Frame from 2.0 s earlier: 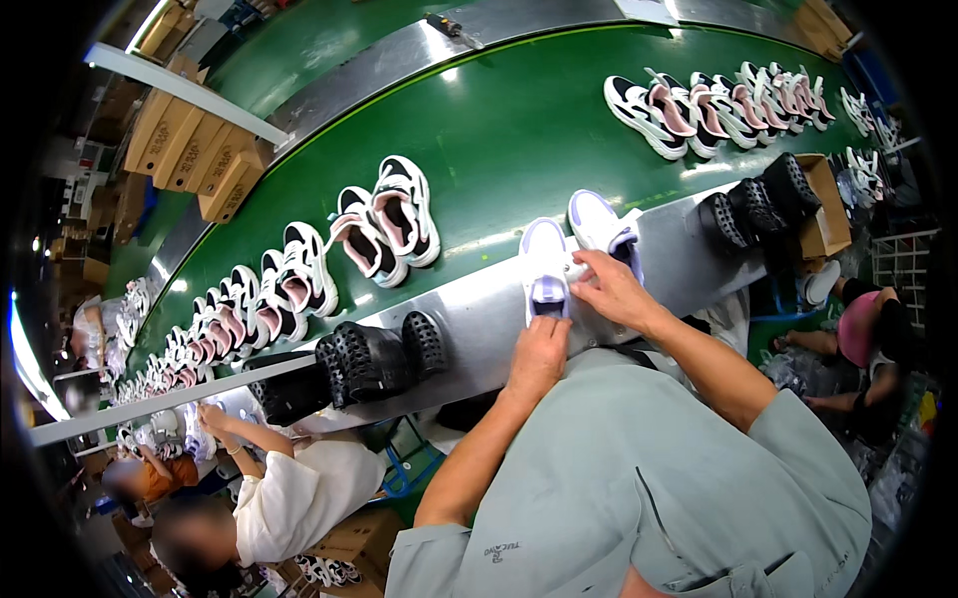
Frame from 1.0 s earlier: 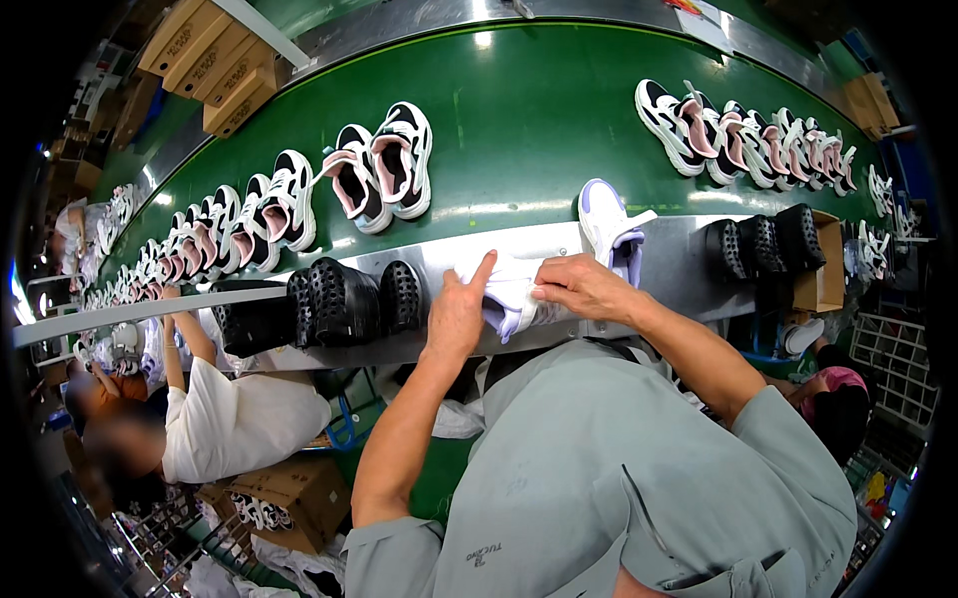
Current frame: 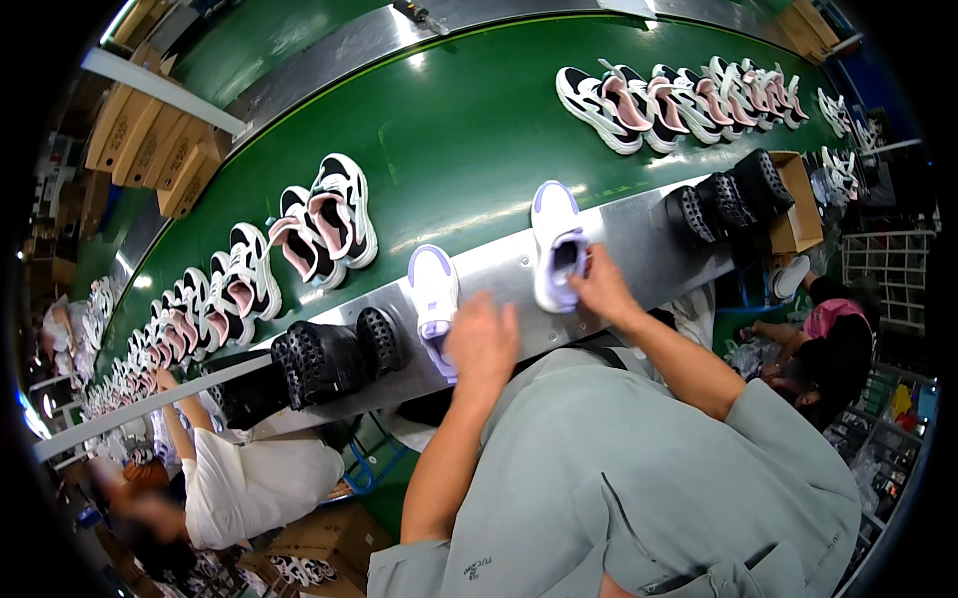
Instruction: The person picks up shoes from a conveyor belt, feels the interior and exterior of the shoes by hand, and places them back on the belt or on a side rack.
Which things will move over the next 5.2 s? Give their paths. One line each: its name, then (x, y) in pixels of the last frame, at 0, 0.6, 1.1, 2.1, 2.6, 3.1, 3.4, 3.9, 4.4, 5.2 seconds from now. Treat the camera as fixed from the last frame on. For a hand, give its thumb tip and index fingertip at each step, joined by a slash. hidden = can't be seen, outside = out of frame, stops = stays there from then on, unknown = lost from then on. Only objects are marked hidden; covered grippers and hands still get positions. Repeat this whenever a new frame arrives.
white and lavender sneaker: (436, 306) (436, 306) (436, 306) (436, 306) (436, 306) (436, 306) (436, 306) (455, 297) (456, 249) (379, 221)
white and lavender sneaker: (557, 247) (558, 241) (551, 233) (546, 245) (541, 252) (536, 257) (536, 257) (523, 263) (508, 245) (425, 203)
left hand: (502, 311)/(482, 300) (542, 274)/(533, 268) (552, 283)/(560, 268) (525, 273)/(516, 288) (526, 272)/(524, 287) (508, 317)/(503, 306) (511, 332)/(509, 326) (481, 369)/(488, 344) (503, 301)/(497, 281) (474, 359)/(470, 352)
right hand: (574, 274)/(588, 249) (568, 262)/(562, 248) (552, 282)/(567, 283) (551, 240)/(555, 249) (542, 275)/(547, 284) (576, 290)/(576, 285) (566, 306)/(575, 297) (550, 296)/(548, 273) (587, 315)/(572, 303) (635, 152)/(635, 119)

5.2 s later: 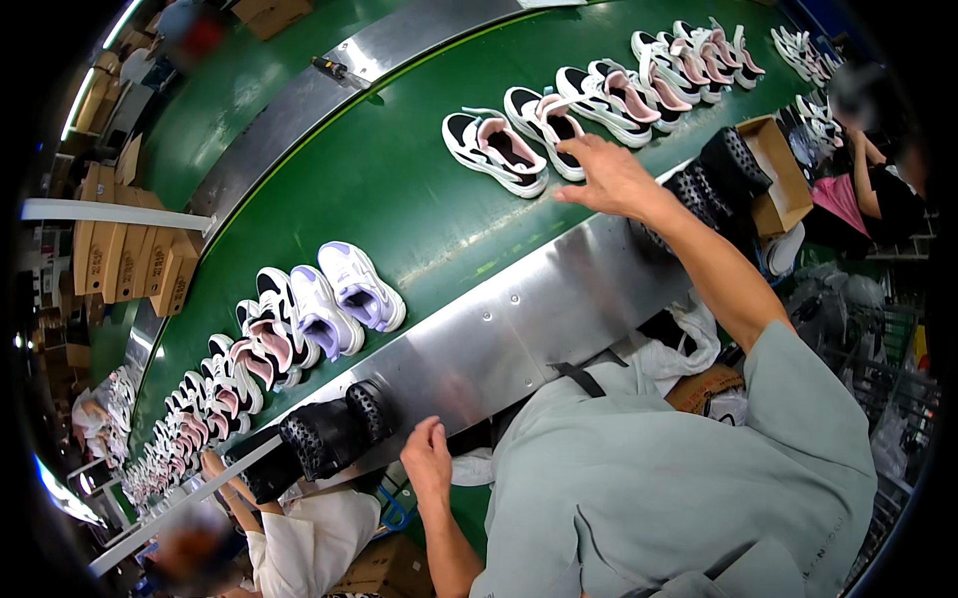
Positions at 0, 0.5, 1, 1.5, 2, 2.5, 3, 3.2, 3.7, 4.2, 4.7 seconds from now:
black, white and pink sneaker: (494, 154) (481, 159) (477, 186) (473, 317) (501, 337) (501, 337) (501, 337) (501, 337) (505, 301) (523, 285) (523, 285)
black, white and pink sneaker: (548, 132) (514, 132) (513, 162) (511, 264) (511, 291) (528, 280) (550, 279) (539, 272) (547, 273) (562, 269) (562, 269)
black perforated shoe insert: hidden hidden hidden (707, 210) (712, 202) (575, 314) (572, 296) hidden hidden hidden hidden
black perforated shoe insert: hidden hidden hidden hidden hidden hidden hidden hidden (331, 432) (335, 415) (476, 381)
left hand: (436, 429)/(433, 421) (465, 432)/(463, 423) (468, 376)/(465, 363) (440, 286)/(413, 262) (500, 296)/(483, 271) (507, 274)/(501, 267) (550, 286)/(533, 250) (550, 290)/(526, 263) (516, 344)/(495, 324) (355, 442)/(327, 455) (471, 382)/(441, 351)
right hand: (555, 190)/(551, 146) (532, 180)/(511, 148) (494, 209)/(497, 192) (508, 328)/(507, 309) (696, 228)/(725, 219) (600, 324)/(619, 315) (579, 299)/(589, 279) (559, 288)/(567, 273) (565, 291)/(575, 271) (528, 346)/(546, 337) (495, 384)/(492, 392)

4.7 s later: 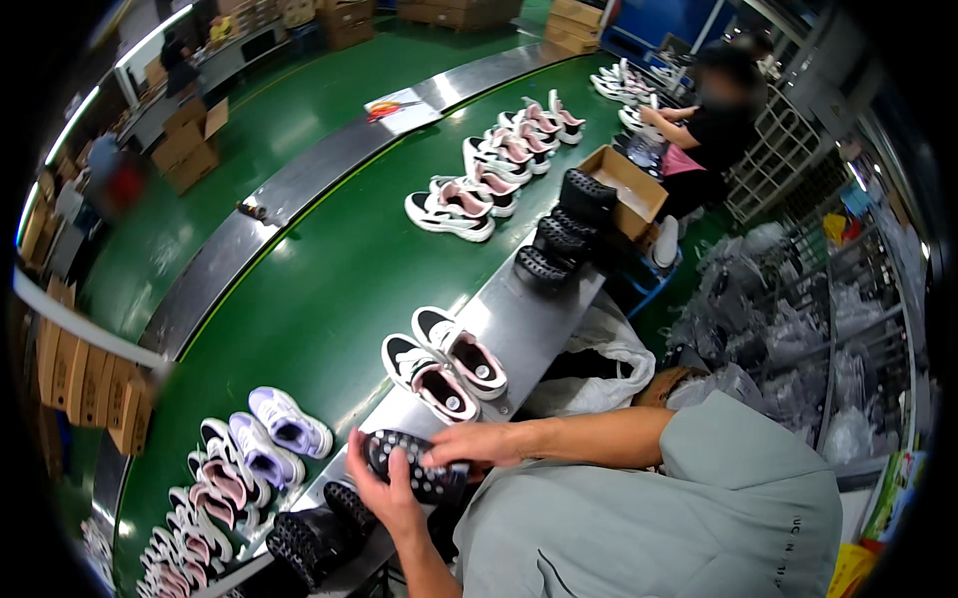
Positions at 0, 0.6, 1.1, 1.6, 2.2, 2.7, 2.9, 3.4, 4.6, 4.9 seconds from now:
black, white and pink sneaker: (430, 380) (415, 380) (422, 410) (422, 398) (419, 393) (418, 398) (416, 396) (428, 419) (407, 427) (398, 424)
black perforated shoe insert: (410, 465) (465, 411) (441, 405) hidden hidden hidden hidden hidden hidden hidden
left hand: (399, 458)/(366, 440) (421, 390)/(397, 378) (421, 388)/(421, 380) (429, 433)/(406, 408) (411, 425)/(392, 415) (435, 419)/(432, 414) (441, 424)/(438, 421) (432, 445)/(412, 434) (426, 471)/(418, 475) (407, 448)/(400, 443)
right hand: (422, 454)/(426, 469) (486, 416)/(508, 400) (448, 417)/(446, 394) (432, 415)/(444, 395) (432, 417)/(416, 413) (409, 370)/(412, 380) (404, 382)/(410, 392) (424, 406)/(434, 407) (434, 417)/(439, 404) (426, 446)/(438, 446)

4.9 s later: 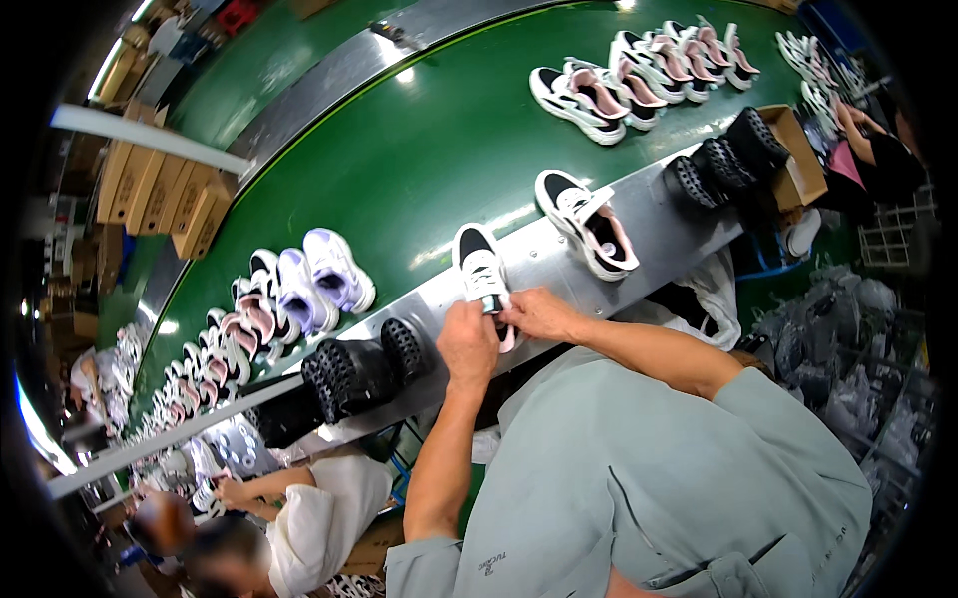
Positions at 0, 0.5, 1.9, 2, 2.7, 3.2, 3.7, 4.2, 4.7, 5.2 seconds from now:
black, white and pink sneaker: (484, 284) (495, 278) (495, 278) (495, 278) (495, 278) (495, 278) (495, 278) (495, 278) (514, 270) (418, 227)
black, white and pink sneaker: (585, 224) (586, 219) (593, 231) (596, 228) (581, 239) (571, 241) (576, 235) (569, 238) (554, 258) (451, 199)
left hand: (485, 314)/(480, 306) (590, 241)/(568, 226) (595, 277)/(604, 263) (600, 274)/(603, 260) (569, 263)/(563, 279) (561, 265)/(560, 274) (570, 261)/(568, 248) (549, 260)/(548, 256) (539, 333)/(549, 303) (476, 243)/(457, 233)
right hand: (505, 319)/(516, 323) (601, 219)/(590, 193) (601, 269)/(609, 272) (594, 268)/(603, 271) (578, 227)/(587, 240) (581, 267)/(592, 277) (592, 276)/(602, 269) (581, 282)/(593, 268) (575, 287)/(582, 279) (612, 183)/(601, 144)

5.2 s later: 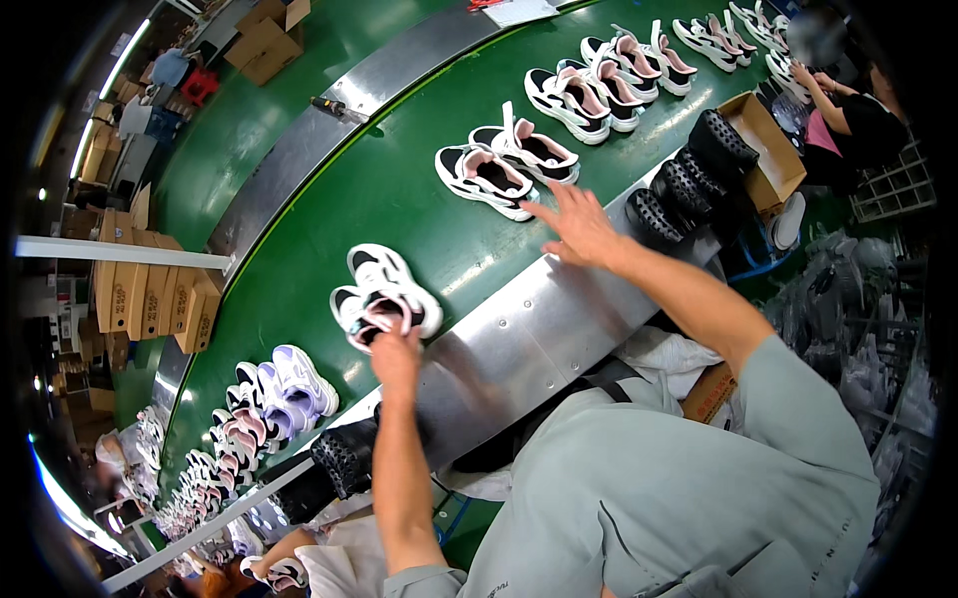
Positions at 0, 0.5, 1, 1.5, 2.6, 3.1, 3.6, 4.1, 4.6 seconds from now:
black, white and pink sneaker: (371, 320) (344, 334) stops
black, white and pink sneaker: (395, 289) (362, 287) stops
black, white and pink sneaker: (486, 182) (491, 194) (486, 335) (486, 335) (486, 335) (488, 330) (517, 292) stops
black, white and pink sneaker: (528, 152) (531, 176) (526, 301) (529, 306) (557, 279) stops
black perforated shoe insert: hidden (684, 196) (684, 196) (679, 195) (566, 289) hidden hidden hidden hidden
black perforated shoe insert: hidden hidden hidden hidden hidden (358, 439) (358, 439) (461, 368) (538, 353)
left hand: (423, 332)/(405, 324) (449, 359)/(436, 348) (474, 327)/(423, 275) (516, 304)/(507, 306) (573, 308)/(529, 257) (509, 358)/(477, 354) (410, 430)/(379, 436) (481, 412)/(445, 408) (512, 322)/(516, 324)
right hand: (551, 246)/(531, 205) (519, 222)/(524, 211) (592, 307)/(603, 276) (685, 227)/(707, 225) (582, 301)/(593, 283) (576, 290)/(583, 275) (600, 325)/(617, 315) (482, 377)/(480, 362) (557, 382)/(574, 341)

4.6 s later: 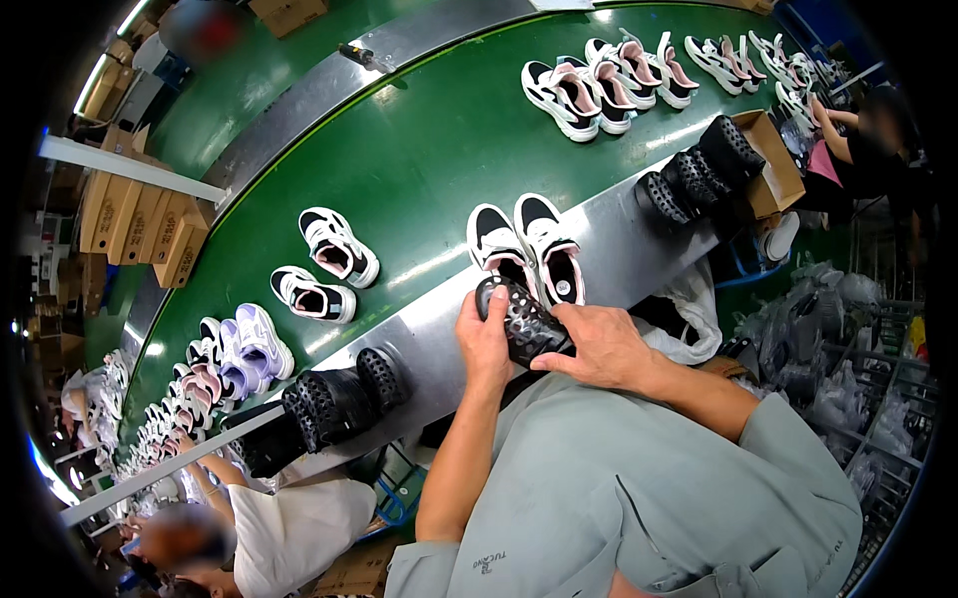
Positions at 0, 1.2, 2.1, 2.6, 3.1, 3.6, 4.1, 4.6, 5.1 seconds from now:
black, white and pink sneaker: (501, 254) (507, 280) (505, 287) (510, 278) (511, 289) (509, 327) (514, 343) (488, 298) (497, 293)
black, white and pink sneaker: (549, 251) (549, 251) (549, 251) (549, 251) (549, 251) (549, 251) (549, 251) (549, 251) (583, 230)
black perforated shoe insert: (522, 321) (521, 285) hidden hidden hidden hidden hidden hidden hidden
left hand: (497, 288)/(500, 291) (513, 290)/(486, 265) (495, 317)/(473, 300) (521, 321)/(518, 317) (504, 330)/(489, 310) (477, 342)/(480, 304) (472, 347)/(482, 313) (469, 335)/(456, 322) (551, 289)/(537, 275)
right hand: (542, 354)/(561, 314) (541, 293)/(548, 265) (508, 296)/(496, 280) (515, 256)/(515, 269) (512, 269)/(519, 265) (522, 319)/(529, 312) (501, 341)/(518, 327) (502, 329)/(508, 307) (594, 254)/(607, 237)

